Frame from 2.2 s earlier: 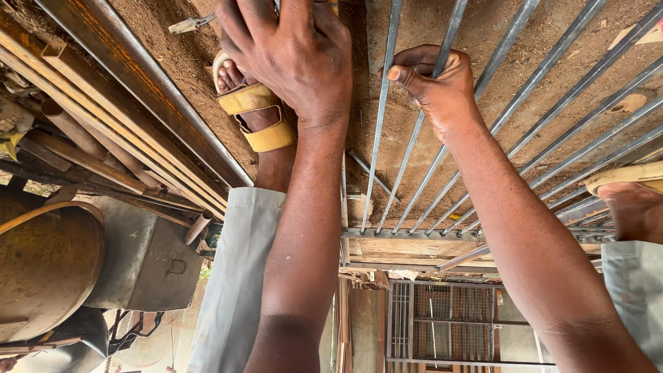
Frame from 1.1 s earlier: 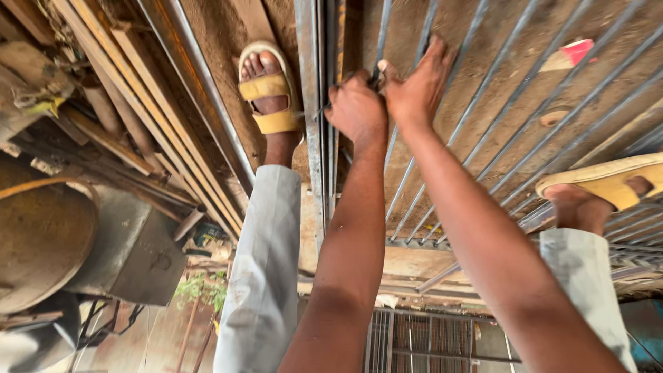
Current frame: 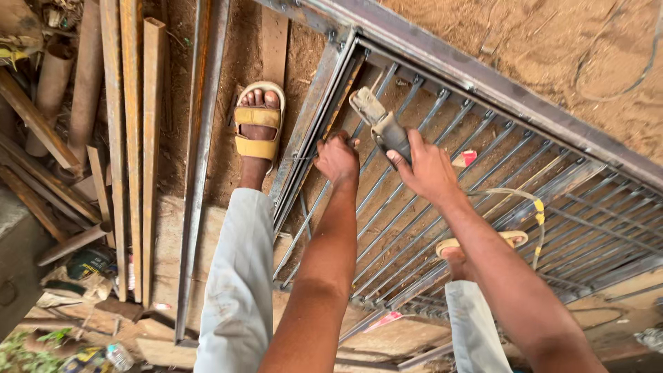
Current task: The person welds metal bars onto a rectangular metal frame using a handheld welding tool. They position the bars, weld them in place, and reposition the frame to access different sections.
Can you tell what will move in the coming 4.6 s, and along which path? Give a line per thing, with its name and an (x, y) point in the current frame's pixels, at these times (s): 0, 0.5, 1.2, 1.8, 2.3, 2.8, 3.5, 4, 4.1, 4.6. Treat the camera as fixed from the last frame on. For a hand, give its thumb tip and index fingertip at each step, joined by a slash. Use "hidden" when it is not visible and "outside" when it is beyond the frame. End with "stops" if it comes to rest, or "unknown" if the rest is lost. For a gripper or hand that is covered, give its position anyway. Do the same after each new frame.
welding electrode holder: (381, 124) (385, 122) (378, 113) (382, 114) (380, 111) (428, 201) (520, 298) (351, 363) outside outside
left hand: (351, 143)/(349, 141) (359, 136)/(354, 136) (358, 136)/(353, 135) (360, 139)/(354, 135) (360, 138)/(354, 135) (361, 151)/(346, 142) outside outside outside outside
right hand: (390, 153)/(404, 133) (392, 149)/(411, 126) (381, 145)/(402, 126) (381, 143)/(405, 124) (379, 140)/(397, 126) (424, 227)/(448, 206) (481, 316)/(521, 312) outside outside outside

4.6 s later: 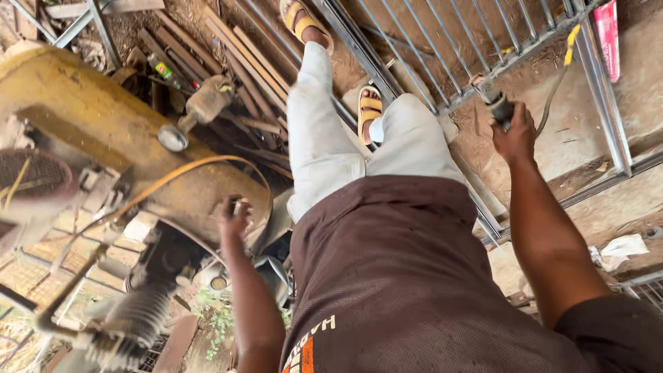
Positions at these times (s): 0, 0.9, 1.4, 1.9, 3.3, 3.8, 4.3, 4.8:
welding electrode holder: (496, 103) (469, 82) (489, 49) (466, 74) outside hidden hidden hidden
small white tape measure: (232, 207) hidden hidden (306, 232) (260, 171) (227, 41) (206, 16) (206, 16)
left hand: (250, 197)/(247, 193) (288, 200)/(295, 211) (294, 187)/(293, 188) (295, 217)/(304, 221) (266, 164)/(258, 166) (235, 45)/(219, 33) outside outside
right hand: (490, 123)/(509, 107) (469, 100)/(493, 70) (476, 74)/(503, 37) (461, 96)/(474, 69) outside unknown

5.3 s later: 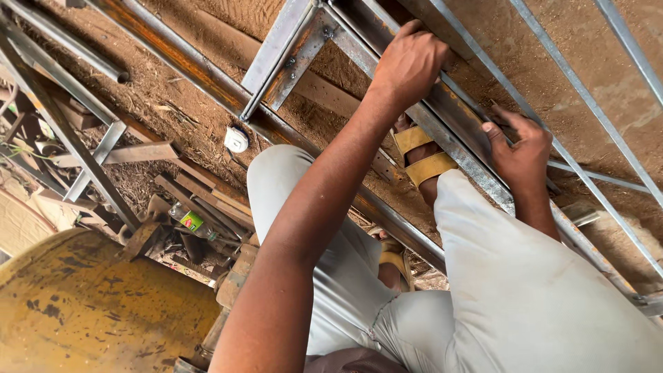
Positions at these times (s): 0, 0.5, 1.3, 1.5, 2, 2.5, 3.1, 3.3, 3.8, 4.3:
thin metal bar with rust patches: (487, 119) (495, 155) (510, 170) (513, 170) (502, 167) (498, 162) (497, 160) (497, 159) (501, 159) (522, 182)
left hand: (431, 53)/(430, 66) (428, 76)/(436, 77) (431, 87)/(444, 102) (431, 88)/(439, 101) (427, 88)/(439, 103) (429, 96)/(441, 109) (396, 55)/(406, 69) (400, 60)/(408, 71) (401, 59)/(410, 70) (417, 83)/(427, 83)
right hand: (484, 124)/(496, 108) (481, 137)/(485, 127) (496, 156)/(500, 141) (496, 155)/(496, 142) (498, 156)/(497, 145) (499, 158)/(495, 150) (498, 155)/(493, 148) (502, 160)/(494, 150) (497, 161)/(495, 148) (489, 160)/(486, 143)

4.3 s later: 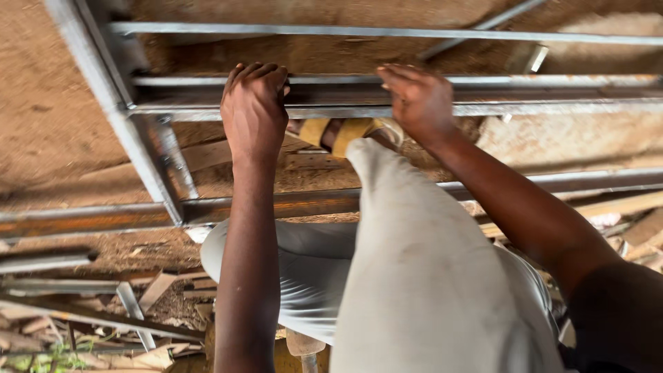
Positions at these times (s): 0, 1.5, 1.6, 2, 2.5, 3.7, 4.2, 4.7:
thin metal bar with rust patches: (435, 81) (377, 67) (378, 68) (380, 65) stops
left hand: (272, 81)/(281, 73) (336, 56)/(341, 61) (340, 56)/(343, 64) (336, 56)/(346, 64) (335, 54)/(345, 59) (333, 40)/(343, 49) (339, 43)/(341, 41) (340, 50)/(341, 45)

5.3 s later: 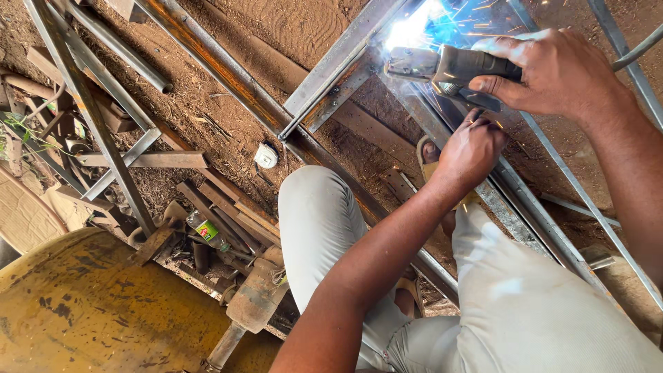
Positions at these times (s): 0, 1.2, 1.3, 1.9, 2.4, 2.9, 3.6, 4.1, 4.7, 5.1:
welding electrode holder: (452, 68) (542, 73) (654, 93) (582, 310) (546, 316) (546, 304) (557, 299) (560, 299) (554, 292) (546, 278)
thin metal bar with rust patches: (513, 182) (508, 179) (510, 181) (525, 221) (525, 226) (524, 221) (516, 214) (517, 213) (512, 210) (503, 203)
left hand: (497, 144)/(496, 144) (490, 144)/(488, 151) (490, 143)/(488, 150) (455, 137)/(471, 141) (504, 193)/(514, 194) (492, 184)/(512, 190) (486, 182)/(503, 184) (502, 190)/(510, 191) stops
right hand: (477, 91)/(489, 44) (554, 115)/(564, 73) (625, 139)/(629, 105) (586, 342)/(616, 330) (552, 344)/(578, 339) (549, 333)/(574, 324) (564, 329)/(590, 312) (563, 326)/(594, 316) (559, 323)/(586, 314) (568, 325)/(592, 316)

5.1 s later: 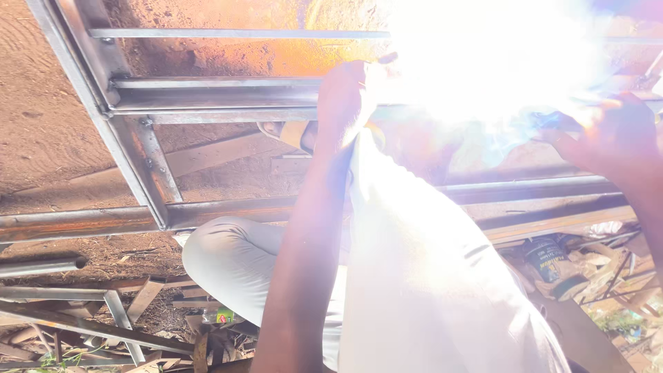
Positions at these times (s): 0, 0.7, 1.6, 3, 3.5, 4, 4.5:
welding electrode holder: (485, 112) (429, 112) (426, 98) (431, 83) (431, 75) (411, 25) (298, 23)
thin metal bar with rust patches: (399, 83) (381, 78) (383, 77) (368, 73) stops
left hand: (373, 78)/(378, 73) (285, 66)/(289, 63) (291, 67)/(282, 60) (200, 127)/(208, 115) (185, 152)/(191, 136) (202, 171)/(209, 158) (261, 185)/(261, 210)
right hand: (538, 136)/(552, 106) (453, 135)/(453, 93) (443, 116)/(450, 82) (452, 100)/(448, 67) (454, 90)/(454, 60) (438, 51)/(424, 14) (343, 92)/(334, 7)

